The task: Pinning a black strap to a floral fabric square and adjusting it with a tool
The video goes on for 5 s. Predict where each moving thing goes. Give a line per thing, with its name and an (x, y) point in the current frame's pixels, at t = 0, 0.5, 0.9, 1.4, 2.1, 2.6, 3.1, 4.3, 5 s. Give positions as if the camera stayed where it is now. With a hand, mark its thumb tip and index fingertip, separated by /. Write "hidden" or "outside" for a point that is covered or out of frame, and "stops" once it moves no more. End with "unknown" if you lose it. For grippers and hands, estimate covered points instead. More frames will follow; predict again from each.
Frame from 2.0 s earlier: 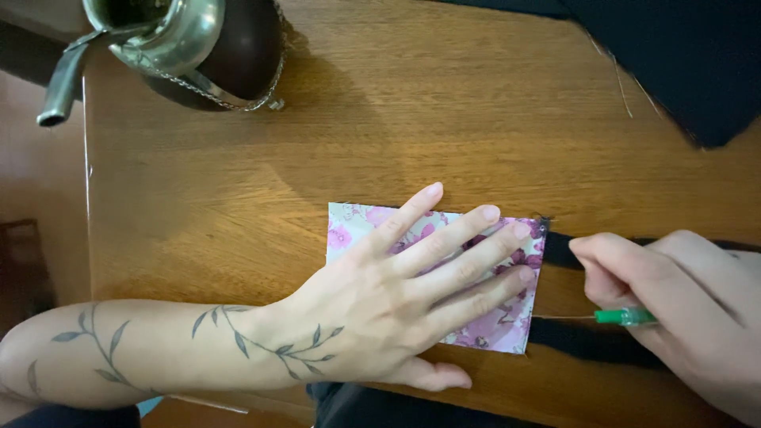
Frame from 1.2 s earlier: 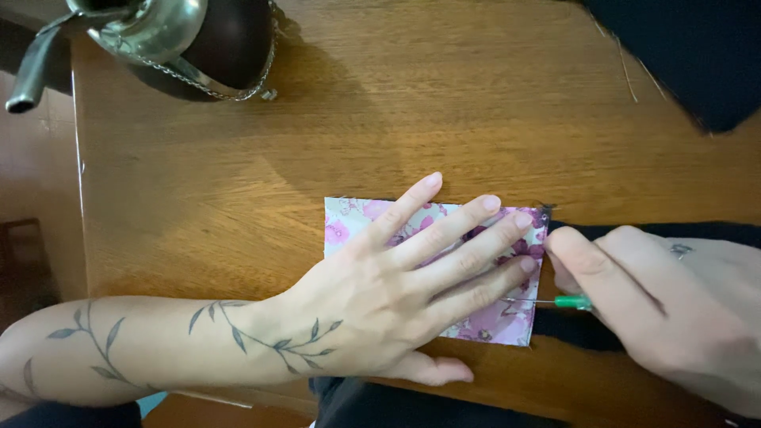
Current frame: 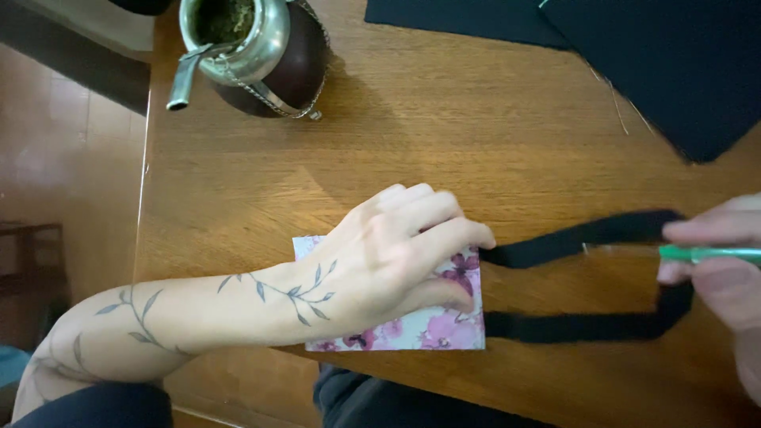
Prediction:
floral fabric piece with black backing and attached strap: (392, 294) (409, 288) (450, 340) (445, 317) (454, 313) (453, 316) (453, 319) (451, 321) (450, 326)
green seam ripper with clear cap: (702, 253) (698, 257) (739, 277) (652, 354) (644, 285) (605, 277) (600, 278) (572, 249) (571, 252)
left hand: (481, 302)/(484, 241) (470, 390)/(502, 331) (475, 326)/(500, 328) (469, 269)/(517, 216) (482, 285)/(502, 252) (480, 289)/(507, 260) (482, 291)/(506, 264) (479, 290)/(506, 270) (477, 294)/(507, 271)
right hand: (689, 262)/(668, 220) (701, 262)/(688, 239) (703, 273)/(683, 257) (660, 369)/(636, 348) (674, 305)/(662, 278) (635, 297)/(643, 271) (629, 294)/(634, 273) (589, 261)/(581, 243) (594, 265)/(579, 250)

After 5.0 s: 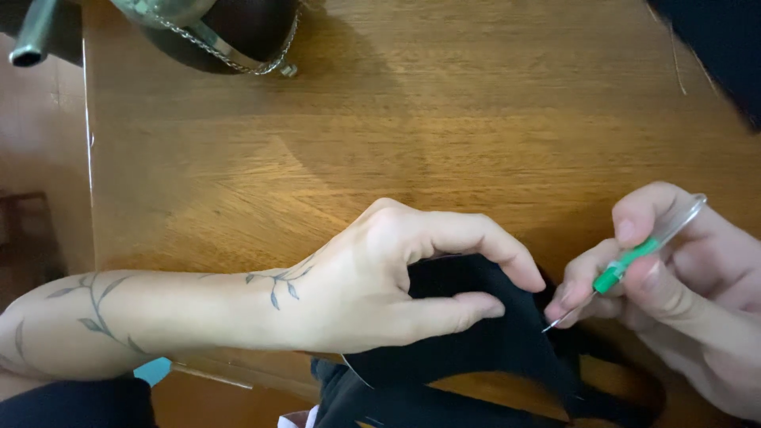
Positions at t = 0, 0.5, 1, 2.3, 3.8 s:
floral fabric piece with black backing and attached strap: (458, 334) (449, 335) (458, 323) (480, 293) (459, 289)
green seam ripper with clear cap: (625, 263) (742, 274) (627, 180) (644, 181) (644, 181)
left hand: (495, 307)/(535, 281) (488, 298)/(540, 268) (490, 301)/(537, 235) (514, 384)/(548, 340) (496, 382)/(546, 335)
right hand: (641, 269)/(621, 248) outside/(732, 250) (649, 256)/(667, 199) (598, 276)/(607, 308) (602, 303)/(685, 352)

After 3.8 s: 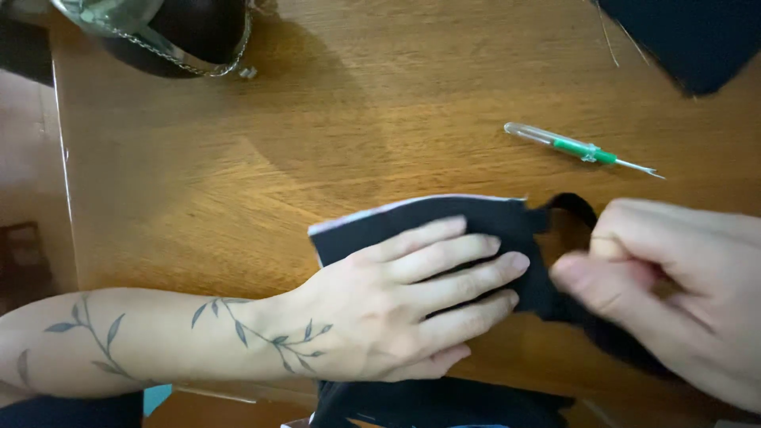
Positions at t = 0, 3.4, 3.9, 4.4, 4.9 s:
green seam ripper with clear cap: (581, 150) (581, 150) (581, 150) (581, 150) (612, 137)
left hand: (469, 350)/(512, 299) (466, 382)/(509, 321) (467, 380)/(514, 321) (462, 382)/(508, 323) (463, 366)/(500, 277)

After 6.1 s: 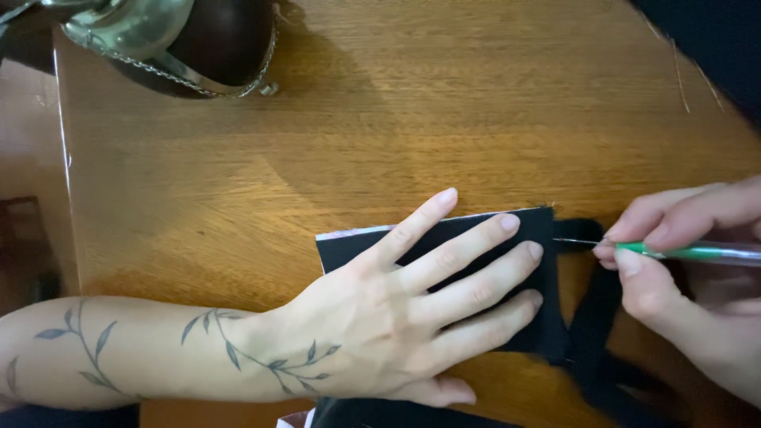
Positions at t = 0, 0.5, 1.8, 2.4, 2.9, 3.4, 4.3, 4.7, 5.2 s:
green seam ripper with clear cap: (668, 251) (660, 243) (636, 247) (641, 249) (633, 246) (642, 258) (656, 260) hidden hidden
left hand: (461, 401)/(530, 302) (464, 400)/(531, 299) (465, 400)/(534, 301) (468, 401)/(538, 303) (465, 400)/(536, 300) (468, 400)/(536, 303) (472, 404)/(540, 303) (465, 415)/(534, 317) (491, 379)/(529, 323)
right hand: (620, 261)/(658, 239) (616, 264)/(646, 237) (608, 234)/(580, 220) (599, 236)/(578, 220) (592, 242)/(570, 214) (591, 251)/(569, 228) (600, 236)/(587, 219) (727, 168)/(687, 156) (566, 286)/(608, 233)

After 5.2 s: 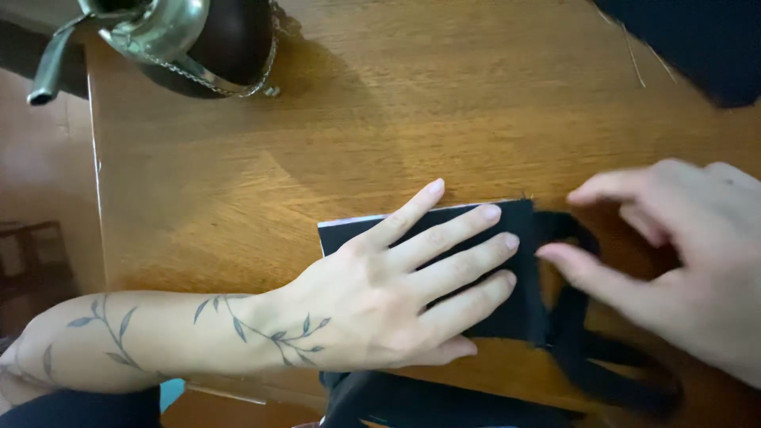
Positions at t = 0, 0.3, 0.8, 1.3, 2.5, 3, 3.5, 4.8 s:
floral fabric piece with black backing and attached strap: (432, 276) (432, 278) (436, 219) (443, 214) (419, 239) stops
left hand: (477, 341)/(504, 281) (488, 338)/(540, 259) (483, 287)/(466, 276) (459, 365)/(537, 280) (458, 356)/(516, 246) (458, 352)/(516, 245) (455, 349)/(516, 245) (457, 343)/(520, 250)
right hand: (542, 253)/(575, 201) (574, 243)/(570, 234) (649, 347)/(629, 293) (634, 259)/(597, 201) (573, 227)/(561, 214) (574, 224)/(552, 211) (573, 237)/(546, 210) (581, 216)/(552, 198)

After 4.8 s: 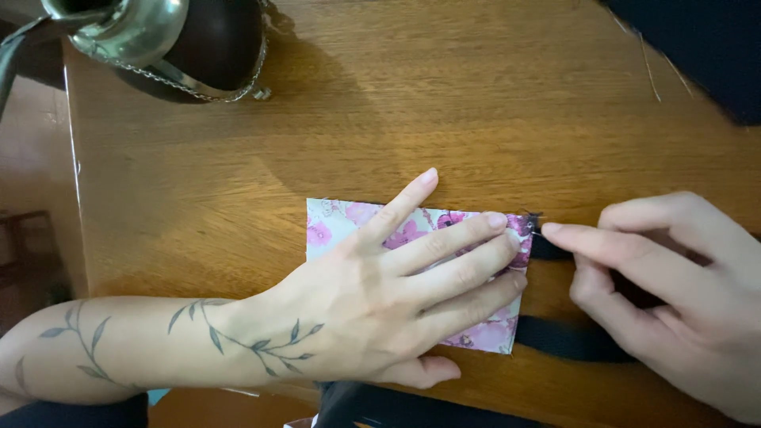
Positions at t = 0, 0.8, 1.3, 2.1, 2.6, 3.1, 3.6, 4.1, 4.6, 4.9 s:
green seam ripper with clear cap: (618, 273) (613, 267) (610, 264) (619, 257) (624, 253) (613, 262) (612, 256) (611, 250) (665, 221) (632, 243)
right hand: (585, 242)/(555, 222) (582, 249)/(549, 218) (581, 242)/(551, 219) (575, 239)/(545, 220) (586, 250)/(556, 224) (578, 239)/(551, 216) (575, 238)/(546, 213) (573, 236)/(556, 208) (611, 204)/(597, 185) (587, 229)/(573, 216)

